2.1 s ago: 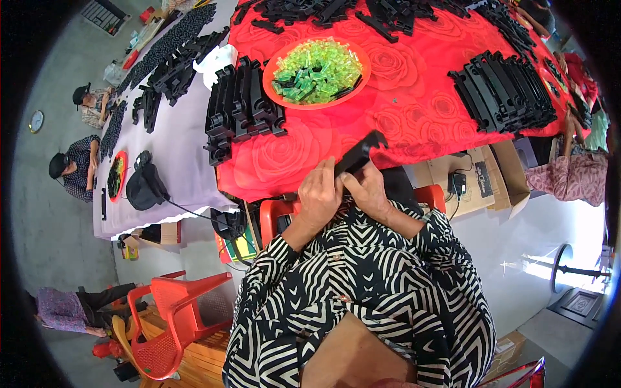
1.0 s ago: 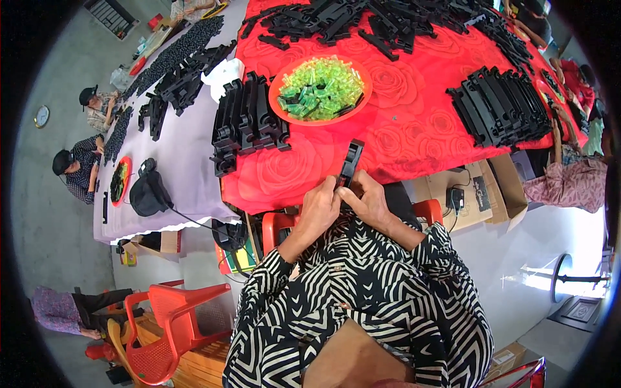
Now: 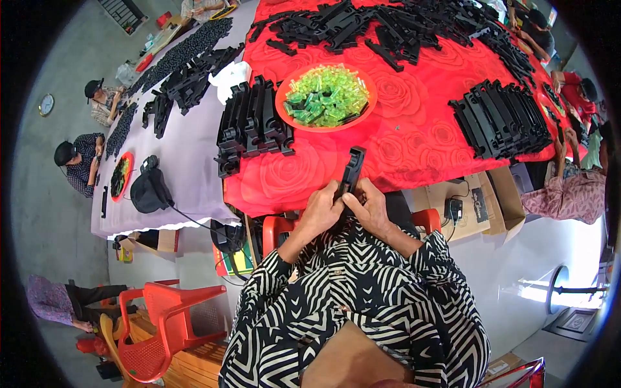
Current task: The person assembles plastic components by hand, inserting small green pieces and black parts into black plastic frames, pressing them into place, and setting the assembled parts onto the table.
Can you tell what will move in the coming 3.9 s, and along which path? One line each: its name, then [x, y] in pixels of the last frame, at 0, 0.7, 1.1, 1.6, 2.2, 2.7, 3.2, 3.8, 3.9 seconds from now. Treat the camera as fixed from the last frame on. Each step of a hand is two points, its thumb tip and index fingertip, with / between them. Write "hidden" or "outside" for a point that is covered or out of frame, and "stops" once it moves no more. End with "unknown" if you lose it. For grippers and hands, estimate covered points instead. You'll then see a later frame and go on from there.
long black plastic frame: [349, 178] [351, 179] [348, 182] [351, 180] [342, 179] [352, 190] [355, 188] stops
left hand: [343, 196]/[338, 191] [342, 195]/[336, 192] [340, 197]/[336, 192] [340, 198]/[336, 191] [337, 173]/[344, 180] [350, 187]/[354, 189] [356, 195]/[358, 190] stops
right hand: [347, 196]/[354, 193] [349, 197]/[354, 191] [346, 200]/[353, 195] [346, 200]/[353, 194] [360, 186]/[354, 189] [355, 187]/[349, 191] [351, 195]/[346, 190] [346, 204]/[344, 196] [346, 204]/[343, 197]

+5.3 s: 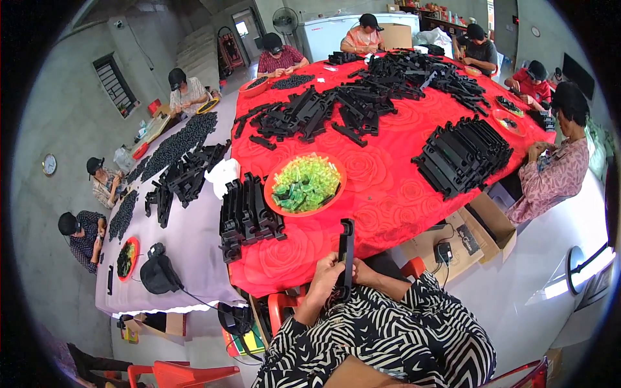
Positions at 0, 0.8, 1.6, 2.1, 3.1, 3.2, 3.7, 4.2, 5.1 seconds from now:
left hand: [347, 263]/[349, 260] [350, 261]/[351, 260] [350, 259]/[353, 262] [347, 261]/[350, 261] [347, 257]/[351, 258] [349, 258]/[352, 259] [349, 259]/[352, 258] [347, 260]/[350, 260] [339, 252]/[350, 260]

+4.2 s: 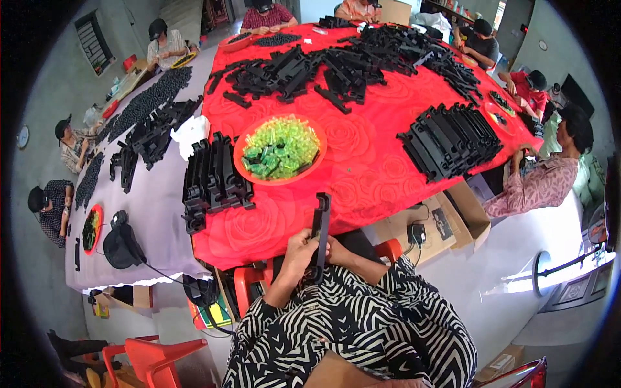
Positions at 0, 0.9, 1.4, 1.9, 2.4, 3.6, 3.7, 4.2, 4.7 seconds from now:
long black plastic frame: [321, 236] [319, 236] [322, 240] [324, 236] [329, 232] [299, 222] [300, 220] [310, 216] [315, 220]
left hand: [319, 238]/[322, 238] [311, 229]/[322, 237] [312, 232]/[324, 241] [316, 230]/[326, 239] [323, 229]/[327, 236] [288, 218]/[300, 221] [291, 218]/[301, 220] [304, 226]/[308, 222] [310, 231]/[311, 227]
right hand: [312, 253]/[313, 247] [309, 254]/[318, 249] [315, 237]/[323, 247] [318, 238]/[327, 247] [315, 247]/[313, 245] [311, 253]/[308, 252] [313, 252]/[311, 252] [333, 221]/[330, 210] [318, 234]/[318, 222]

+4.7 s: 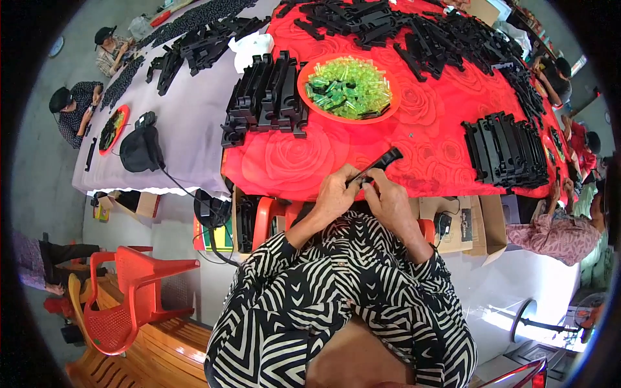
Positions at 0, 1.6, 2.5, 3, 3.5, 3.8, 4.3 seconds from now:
small flat black plastic insert: hidden hidden [390, 124] [375, 164] [365, 177] stops
right hand: [368, 187]/[371, 174] [345, 112]/[348, 106] [404, 123]/[400, 118] [383, 160]/[383, 152] [374, 172]/[377, 168] [381, 165]/[383, 161] [374, 169]/[376, 167]

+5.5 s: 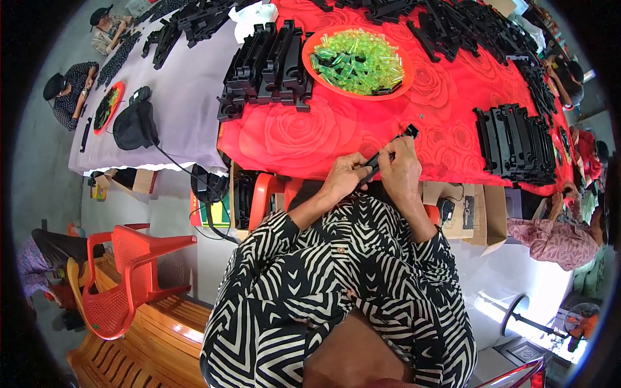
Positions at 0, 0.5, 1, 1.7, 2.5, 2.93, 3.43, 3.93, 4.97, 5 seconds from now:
long black plastic frame: [378, 160] [376, 161] [381, 152] [387, 160] [383, 161] [380, 185] [377, 188] [367, 187] [360, 188] [360, 188]
small flat black plastic insert: [376, 162] [372, 163] [375, 157] [381, 164] [380, 163] [380, 185] [378, 190] hidden hidden hidden
left hand: [369, 169]/[371, 170] [369, 169]/[369, 172] [368, 163]/[366, 164] [375, 170]/[370, 170] [370, 167]/[366, 172] [371, 187]/[364, 186] [370, 192]/[364, 188] [363, 191]/[358, 187] [354, 194]/[352, 191] [353, 194]/[352, 191]
right hand: [385, 151]/[390, 151] [384, 152]/[390, 151] [386, 154]/[411, 137] [382, 162]/[395, 153] [411, 151]/[418, 132] [396, 184]/[398, 174] [393, 191]/[394, 183] [371, 192]/[375, 188] [365, 193]/[373, 191] [364, 193]/[373, 191]

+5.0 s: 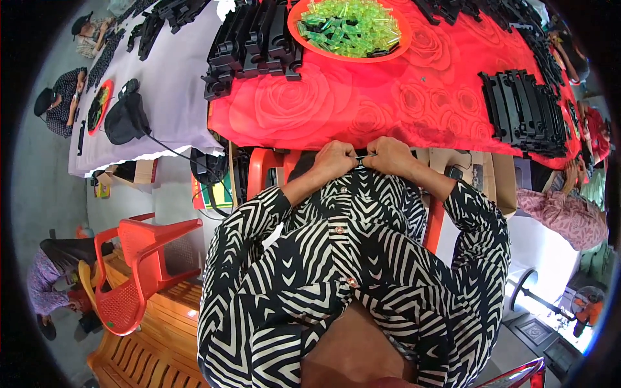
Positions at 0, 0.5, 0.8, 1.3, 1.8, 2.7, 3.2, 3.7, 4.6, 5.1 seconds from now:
long black plastic frame: [361, 157] [361, 156] [361, 156] [360, 155] [359, 155] [363, 156] [365, 155] [371, 148] stops
small flat black plastic insert: hidden hidden hidden hidden hidden [363, 158] [365, 156] [370, 149] stops
left hand: [355, 163]/[353, 160] [353, 162]/[352, 160] [354, 162]/[352, 161] [353, 163]/[351, 161] [352, 160]/[350, 156] [350, 158]/[348, 154] [356, 160]/[352, 159] [360, 151]/[351, 153] [365, 148]/[361, 150] [362, 149]/[361, 152]
right hand: [366, 162]/[375, 160] [365, 163]/[375, 162] [365, 162]/[376, 160] [363, 162]/[373, 162] [364, 160]/[373, 159] [377, 155]/[379, 145] [376, 155]/[381, 149] [402, 147]/[401, 141] [382, 153]/[382, 142] [380, 155]/[373, 149]

